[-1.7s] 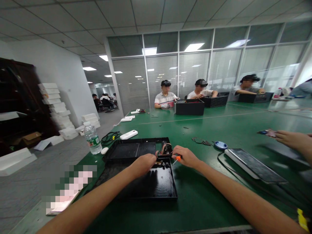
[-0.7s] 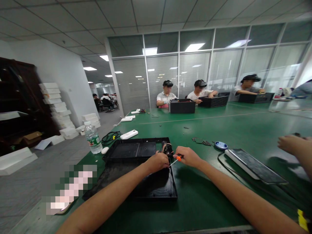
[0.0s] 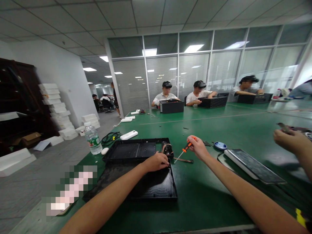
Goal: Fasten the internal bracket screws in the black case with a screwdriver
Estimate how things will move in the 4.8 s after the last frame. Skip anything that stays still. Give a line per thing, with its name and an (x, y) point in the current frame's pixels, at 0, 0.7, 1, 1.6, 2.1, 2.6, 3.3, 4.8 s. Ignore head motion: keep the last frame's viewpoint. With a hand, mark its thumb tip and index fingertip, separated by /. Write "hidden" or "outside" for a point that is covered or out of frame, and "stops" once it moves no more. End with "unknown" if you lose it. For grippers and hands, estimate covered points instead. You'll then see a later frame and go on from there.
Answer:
orange-handled screwdriver: (185, 150) (179, 155) (179, 155) (178, 156) (171, 154) (170, 152) (169, 151) (175, 137)
left hand: (168, 167)/(169, 167) (166, 167)/(172, 161) (167, 167)/(172, 160) (167, 168)/(171, 162) (167, 168)/(170, 162) (169, 168)/(166, 165) (168, 167)/(165, 164) (162, 175)/(166, 172)
right hand: (188, 138)/(188, 142) (181, 147)/(181, 150) (182, 147)/(182, 150) (181, 148)/(182, 151) (171, 143)/(175, 145) (166, 145)/(171, 144) (166, 144)/(169, 142) (178, 140)/(173, 141)

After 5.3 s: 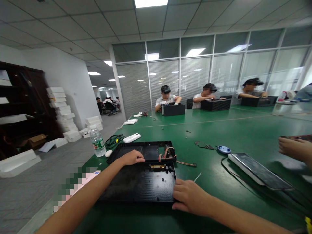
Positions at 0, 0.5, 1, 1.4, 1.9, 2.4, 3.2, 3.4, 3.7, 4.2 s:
orange-handled screwdriver: (194, 181) (195, 173) (187, 156) (182, 155) (193, 158) (190, 157) (184, 149) stops
black case panel with brass bracket: (136, 183) (140, 181) (147, 148) (147, 152) (149, 152) (150, 150) stops
black case with ribbon cables: (142, 152) (142, 150) (137, 172) (141, 182) (139, 176) stops
left hand: (145, 160)/(145, 161) (143, 159)/(143, 156) (138, 196)/(138, 192) (141, 212)/(139, 200) (137, 162)/(136, 162) (137, 159)/(142, 158) (154, 160)/(154, 161) (162, 160)/(163, 161) (168, 162)/(169, 161) (169, 164)/(171, 164)
right hand: (175, 210)/(178, 202) (175, 194)/(181, 189) (177, 157)/(175, 156) (176, 157)/(173, 153) (173, 159)/(176, 158) (174, 153)/(176, 153) (179, 145)/(180, 145) (180, 146)/(181, 146) (180, 147)/(181, 147) (184, 143)/(184, 143)

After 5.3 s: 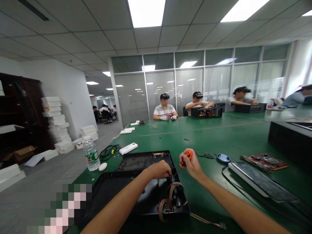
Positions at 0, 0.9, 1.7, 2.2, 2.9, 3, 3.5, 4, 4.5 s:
orange-handled screwdriver: (183, 163) (179, 164) (176, 165) (176, 165) (183, 145) (178, 153) (170, 216) outside (169, 197)
black case panel with brass bracket: (145, 162) (145, 162) (145, 162) (145, 162) (145, 162) (145, 162) (145, 162) (145, 164) (139, 155)
black case with ribbon cables: (135, 195) (135, 195) (135, 195) (135, 195) (135, 195) (135, 195) (131, 197) (133, 205) (133, 184)
left hand: (168, 175)/(171, 177) (169, 176)/(174, 174) (167, 177)/(172, 176) (168, 177)/(173, 176) (150, 177)/(151, 177) (145, 181)/(145, 180) (144, 170)/(143, 171) (144, 176)/(146, 174) (139, 168)/(139, 167)
right hand: (184, 155)/(184, 155) (179, 160)/(181, 157) (177, 155)/(180, 158) (176, 160)/(179, 159) (188, 146)/(188, 151) (182, 152)/(183, 158) (170, 212)/(172, 209) (177, 229)/(183, 227) (169, 193)/(171, 191)

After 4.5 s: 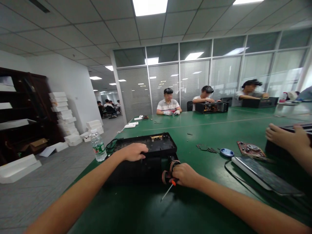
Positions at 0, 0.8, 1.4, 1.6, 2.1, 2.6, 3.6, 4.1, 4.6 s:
orange-handled screwdriver: (173, 185) (174, 167) (172, 164) (170, 165) (182, 159) (181, 159) (184, 157) (180, 155) (183, 162)
black case panel with brass bracket: (144, 146) (146, 193) (141, 192) stops
black case with ribbon cables: (139, 172) (143, 159) (142, 158) stops
left hand: (144, 158)/(144, 157) (141, 221)/(141, 219) (138, 170)/(138, 169) (138, 170)/(140, 167) (163, 178)/(161, 180) (173, 171)/(177, 173) (178, 177)/(177, 176) (175, 178)/(177, 179) (175, 178)/(176, 173)
right hand: (172, 181)/(174, 180) (174, 169)/(172, 166) (171, 166)/(171, 165) (170, 168)/(169, 164) (182, 161)/(182, 161) (181, 160)/(181, 161) (181, 160)/(185, 163) (187, 153)/(185, 152) (184, 155)/(186, 159)

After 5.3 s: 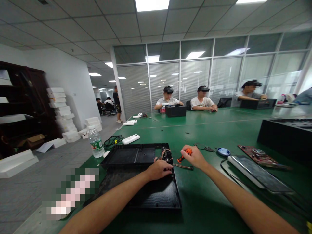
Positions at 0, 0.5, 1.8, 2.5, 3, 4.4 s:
orange-handled screwdriver: (181, 159) (182, 158) (179, 158) (189, 150) (184, 165) hidden
black case with ribbon cables: (137, 155) (137, 155) (137, 155) (137, 155) (138, 153) (129, 172)
left hand: (171, 174)/(174, 171) (171, 174)/(174, 171) (172, 174)/(172, 173) (169, 176)/(171, 173) (148, 162)/(148, 162) (143, 194)/(143, 190)
right hand: (182, 152)/(183, 156) (182, 151)/(183, 155) (181, 152)/(181, 152) (192, 141)/(193, 146) (171, 194)/(173, 186) unknown

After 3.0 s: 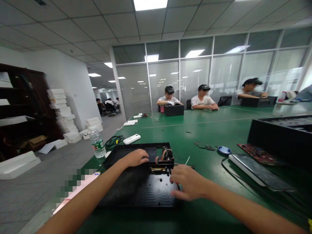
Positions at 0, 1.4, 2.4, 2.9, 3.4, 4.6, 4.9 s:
orange-handled screwdriver: (185, 165) hidden (191, 163) (187, 159) (188, 158) (181, 154) (181, 154)
black case panel with brass bracket: (138, 187) hidden (147, 155) stops
black case with ribbon cables: (139, 154) (131, 173) (139, 184) stops
left hand: (149, 163)/(149, 162) (145, 194)/(145, 190) (136, 167)/(133, 166) (139, 168)/(140, 165) (137, 166)/(136, 169) (168, 167)/(168, 168) (168, 169)/(168, 170)

